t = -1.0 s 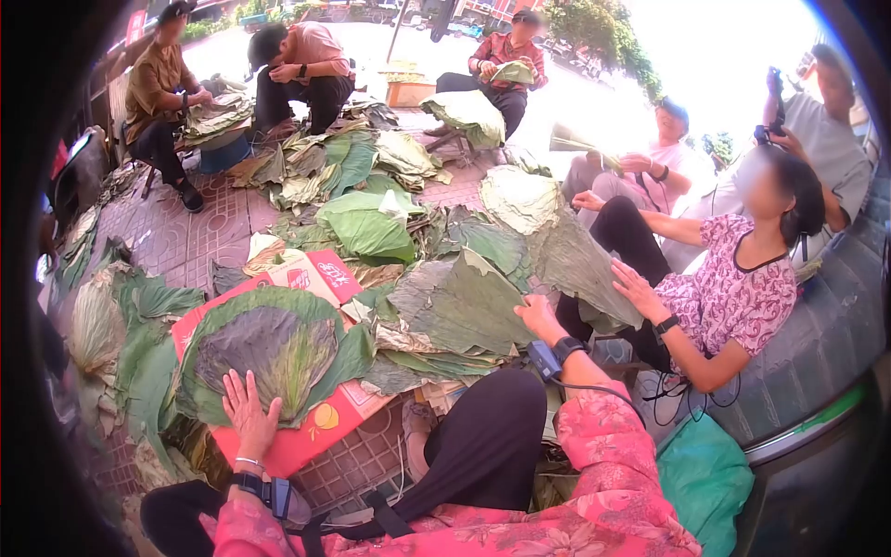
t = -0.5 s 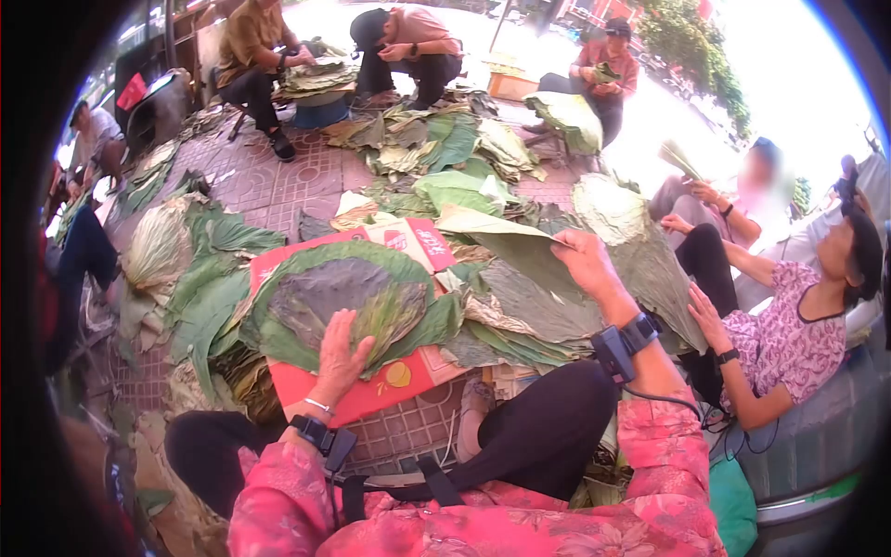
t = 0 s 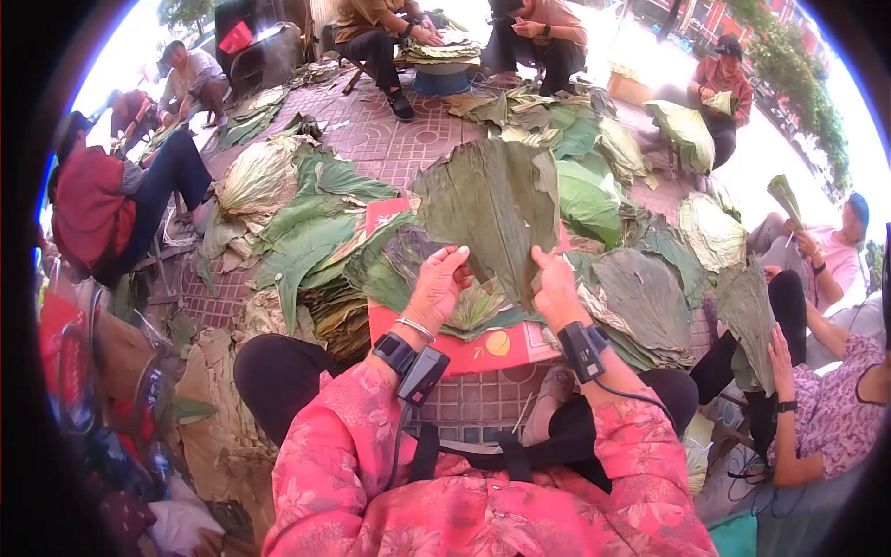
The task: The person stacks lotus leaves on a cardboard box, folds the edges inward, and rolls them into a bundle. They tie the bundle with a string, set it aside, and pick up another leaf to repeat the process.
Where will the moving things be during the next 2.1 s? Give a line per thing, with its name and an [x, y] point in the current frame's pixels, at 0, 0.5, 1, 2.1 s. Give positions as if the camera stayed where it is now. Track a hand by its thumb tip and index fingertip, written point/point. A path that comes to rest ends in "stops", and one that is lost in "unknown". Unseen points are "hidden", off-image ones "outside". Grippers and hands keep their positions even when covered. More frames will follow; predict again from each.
dried olive-green lotus leaf: [490, 216] [459, 260] [457, 267] [468, 259]
left hand: [462, 249]/[464, 250] [442, 272]/[435, 272] [428, 279]/[401, 249] [471, 316]/[458, 276]
right hand: [533, 243]/[535, 249] [497, 285]/[506, 301] [506, 291]/[521, 275] [678, 357]/[678, 348]

